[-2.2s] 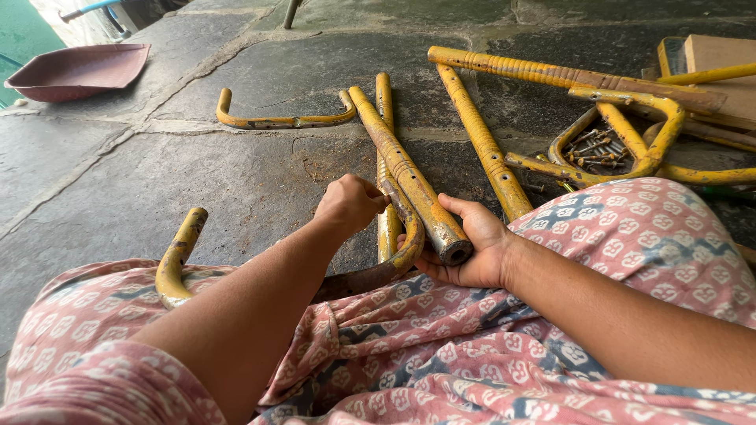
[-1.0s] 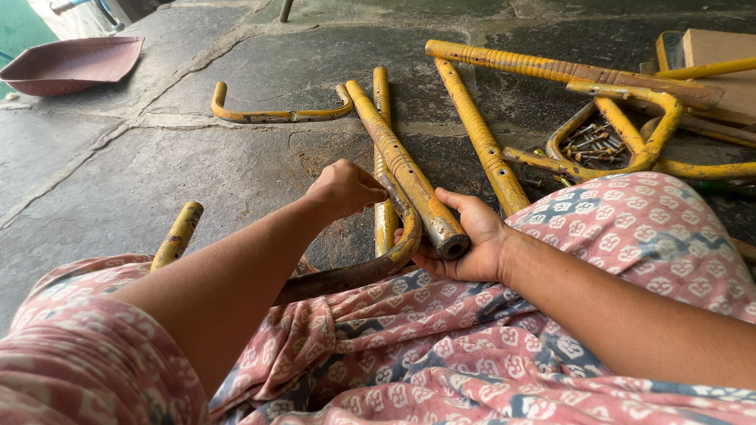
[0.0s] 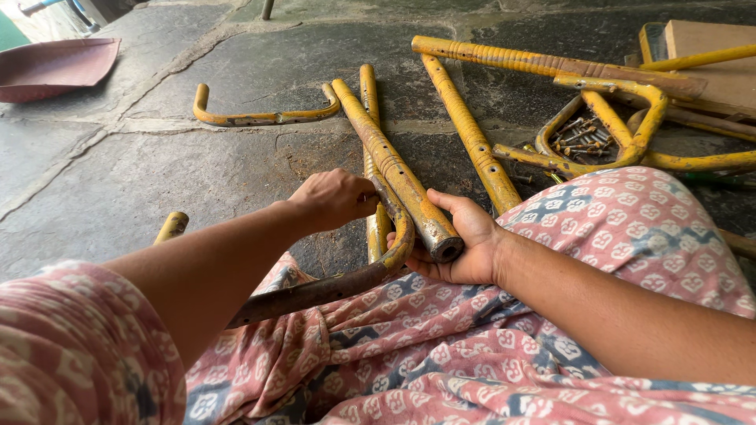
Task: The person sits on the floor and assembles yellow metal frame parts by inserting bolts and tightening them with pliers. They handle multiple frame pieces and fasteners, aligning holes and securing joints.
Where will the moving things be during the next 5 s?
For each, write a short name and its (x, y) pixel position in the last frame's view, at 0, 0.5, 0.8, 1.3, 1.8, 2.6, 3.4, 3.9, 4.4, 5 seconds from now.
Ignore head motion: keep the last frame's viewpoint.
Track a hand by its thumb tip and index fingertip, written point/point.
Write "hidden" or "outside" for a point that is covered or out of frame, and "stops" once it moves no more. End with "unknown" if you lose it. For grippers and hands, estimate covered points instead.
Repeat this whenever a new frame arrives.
straight yellow metal tube with plugged end: (391, 165) (389, 163) (389, 164) (388, 164) (388, 164) (371, 171) (335, 163) (323, 169) (328, 160) (328, 160)
large rusty yellow U-shaped tube: (274, 303) (274, 302) (275, 302) (275, 301) (277, 298) (280, 300) (242, 256) (250, 275) stops
left hand: (377, 200)/(367, 202) (372, 185)/(378, 209) (377, 193)/(373, 203) (377, 192)/(375, 201) (381, 194)/(375, 202) (403, 238)/(387, 270) (344, 218)/(328, 245) (351, 244)/(331, 248) (349, 216)/(331, 215) (344, 219)/(339, 219)
right hand: (429, 190)/(393, 217) (429, 188)/(393, 215) (428, 190)/(394, 214) (427, 188)/(393, 214) (428, 187)/(394, 213) (434, 206)/(403, 225) (374, 210)/(360, 227) (381, 231)/(376, 238) (587, 88)/(587, 90) (546, 155)/(538, 150)

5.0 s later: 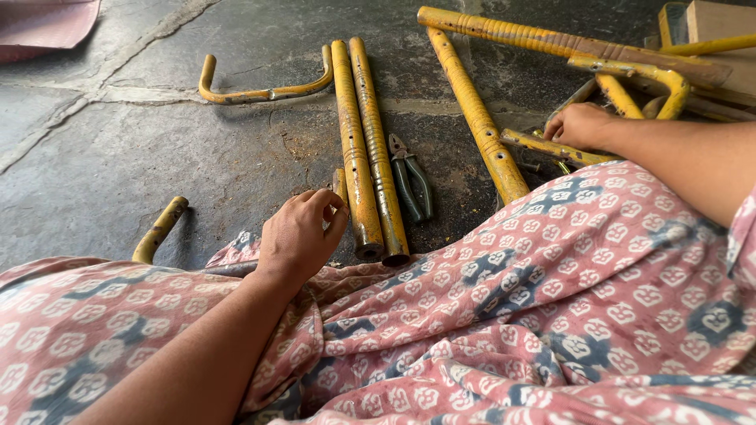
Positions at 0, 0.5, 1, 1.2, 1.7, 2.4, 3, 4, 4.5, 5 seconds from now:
long rusty bolt: hidden (563, 62) (433, 133) (424, 147) (407, 163) (396, 194) (384, 218) (381, 223) (386, 216) (383, 213)
small yellowish nut: hidden (534, 73) (396, 142) (392, 157) (372, 169) (366, 205) (358, 229) hidden hidden (353, 230)
left hand: (343, 211)/(337, 210) (361, 202)/(361, 191) (405, 151)/(387, 120) (393, 162)/(384, 151) (364, 146)/(373, 194) (375, 201)/(375, 229) (359, 215)/(367, 242) (354, 225)/(365, 231) (361, 218)/(375, 224) (357, 201)/(371, 245)
right hand: (554, 144)/(545, 138) (595, 49)/(586, 44) (465, 132)/(454, 119) (452, 147)/(443, 135) (438, 163)/(430, 154) (425, 190)/(418, 180) (413, 212)/(405, 203) (405, 219)/(398, 217) (410, 210)/(402, 202) (412, 205)/(404, 181)

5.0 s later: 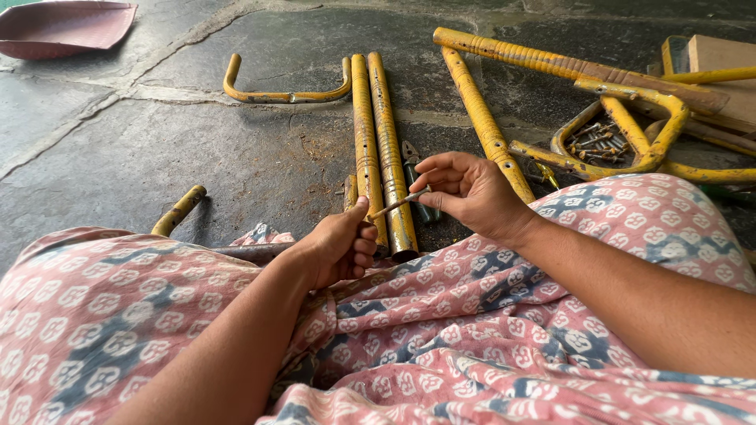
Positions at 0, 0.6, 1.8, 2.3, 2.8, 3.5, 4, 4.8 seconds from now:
large rusty yellow U-shaped tube: (256, 251) (256, 251) (256, 251) (256, 251) (262, 252) (269, 255) (275, 250) (267, 246)
long rusty bolt: (398, 204) (404, 206) (404, 200) (406, 180) (413, 184) (407, 177) stops
left hand: (374, 193)/(386, 232) (370, 206)/(370, 240) (370, 204)/(383, 213) (360, 222)/(373, 226) (362, 226)/(359, 255) (375, 208)/(378, 235) (377, 201)/(381, 229) (382, 197)/(377, 240)
right hand: (425, 198)/(419, 176) (425, 203)/(421, 184) (421, 198)/(418, 187) (433, 179)/(432, 173) (439, 176)/(437, 173) (436, 173)/(437, 170) (427, 173)/(426, 168) (428, 174)/(426, 170)

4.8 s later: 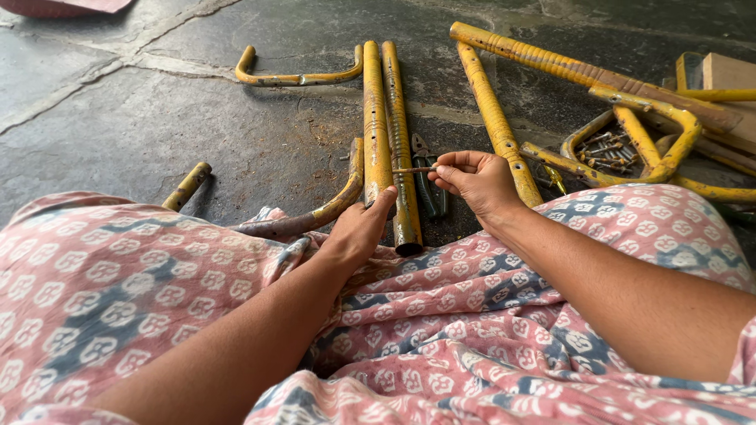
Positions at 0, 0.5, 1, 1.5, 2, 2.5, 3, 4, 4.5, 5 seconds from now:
straight yellow metal tube with plugged end: (376, 130) (372, 132) (379, 130) (381, 131) (381, 136) (370, 140) (365, 128) (362, 118) stops
large rusty yellow U-shaped tube: (275, 228) (269, 224) (266, 214) (269, 218) (274, 233) (277, 232) (303, 226) (301, 220) (298, 219) (292, 218)
long rusty bolt: (413, 170) (416, 172) (418, 173) (419, 175) (412, 186) (404, 199) (402, 180) (400, 158) (395, 162) (394, 160)
left hand: (392, 188)/(382, 231) (396, 190)/(374, 219) (400, 193)/(375, 223) (403, 194)/(382, 220) (406, 207)/(383, 237) (347, 179)/(329, 197) (370, 191)/(372, 202) (363, 172)/(371, 177) (362, 180)/(367, 186) (358, 175)/(366, 181)
right hand: (439, 169)/(438, 165) (439, 172)/(438, 167) (445, 172)/(443, 168) (443, 171)/(444, 168) (429, 182)/(428, 178) (417, 193)/(414, 197) (410, 180)/(404, 183) (402, 153)/(402, 171) (400, 161)/(403, 159) (397, 159)/(395, 163)

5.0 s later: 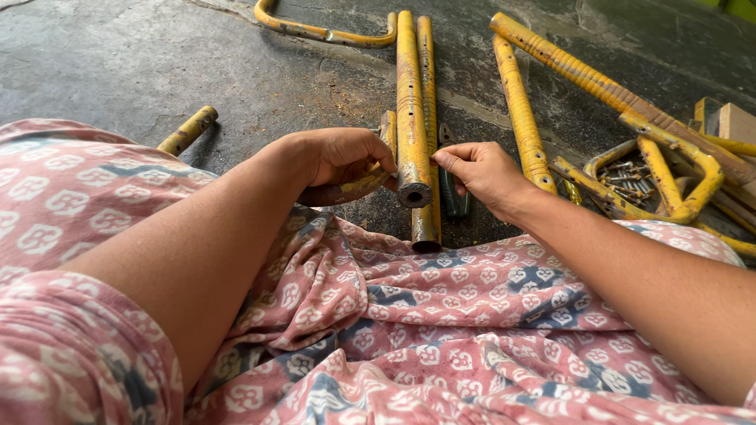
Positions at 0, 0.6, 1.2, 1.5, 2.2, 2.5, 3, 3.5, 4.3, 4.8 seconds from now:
straight yellow metal tube with plugged end: (410, 106) (416, 103) (431, 105) (431, 104) (431, 108) (430, 108) (435, 119) (440, 123) (437, 116) (431, 113)
large rusty yellow U-shaped tube: (312, 196) (338, 200) (362, 213) (358, 213) (354, 215) (348, 215) (337, 212) stops
long rusty bolt: (430, 157) (447, 157) (473, 155) (473, 158) (469, 160) (468, 162) (456, 168) (455, 173) (458, 169) (455, 165)
left hand: (394, 166)/(399, 174) (422, 176)/(417, 182) (446, 190)/(448, 187) (446, 188)/(449, 187) (449, 190)/(454, 193) (439, 192)/(439, 202) (422, 193)/(425, 205) (430, 194)/(425, 207) (429, 194)/(424, 210) (429, 191)/(426, 203)
right hand: (436, 157)/(429, 160) (454, 156)/(449, 159) (477, 155)/(474, 168) (474, 152)/(477, 177) (472, 155)/(478, 180) (472, 155)/(478, 178) (459, 159)/(461, 183) (459, 163)/(462, 186) (461, 162)/(464, 183) (458, 165)/(457, 180)

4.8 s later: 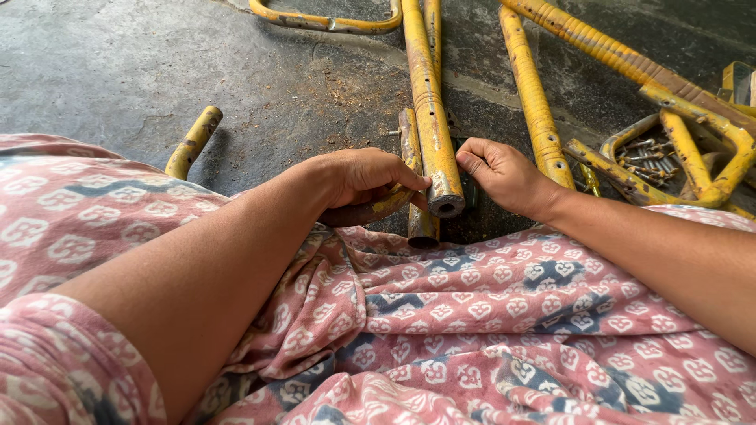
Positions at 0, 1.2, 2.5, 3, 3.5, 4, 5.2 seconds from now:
straight yellow metal tube with plugged end: (428, 100) (429, 94) (435, 113) (447, 110) (446, 114) (439, 109) (427, 99)
large rusty yellow U-shaped tube: (333, 217) (334, 216) (317, 220) (325, 217) (322, 216) (324, 221) (326, 211)
long rusty bolt: (456, 156) (464, 152) (463, 164) (471, 161) (467, 166) (467, 160) (464, 152)
left hand: (428, 186)/(425, 198) (429, 173)/(435, 182) (427, 196)/(407, 216) (428, 199)/(404, 205) (427, 195)/(401, 212) (428, 194)/(398, 200) (426, 185)/(400, 199)
right hand: (459, 156)/(458, 172) (471, 159)/(464, 160) (471, 162)/(466, 178) (475, 154)/(470, 178) (468, 167)/(460, 175) (471, 151)/(479, 174) (472, 147)/(470, 160)

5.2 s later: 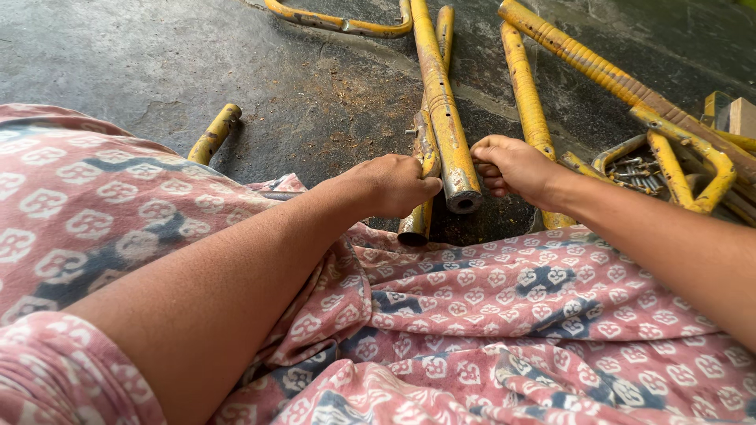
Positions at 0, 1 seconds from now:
long rusty bolt: (470, 155) (460, 167)
left hand: (436, 182)/(408, 196) (416, 192)/(393, 200)
right hand: (478, 151)/(475, 163) (463, 159)/(466, 170)

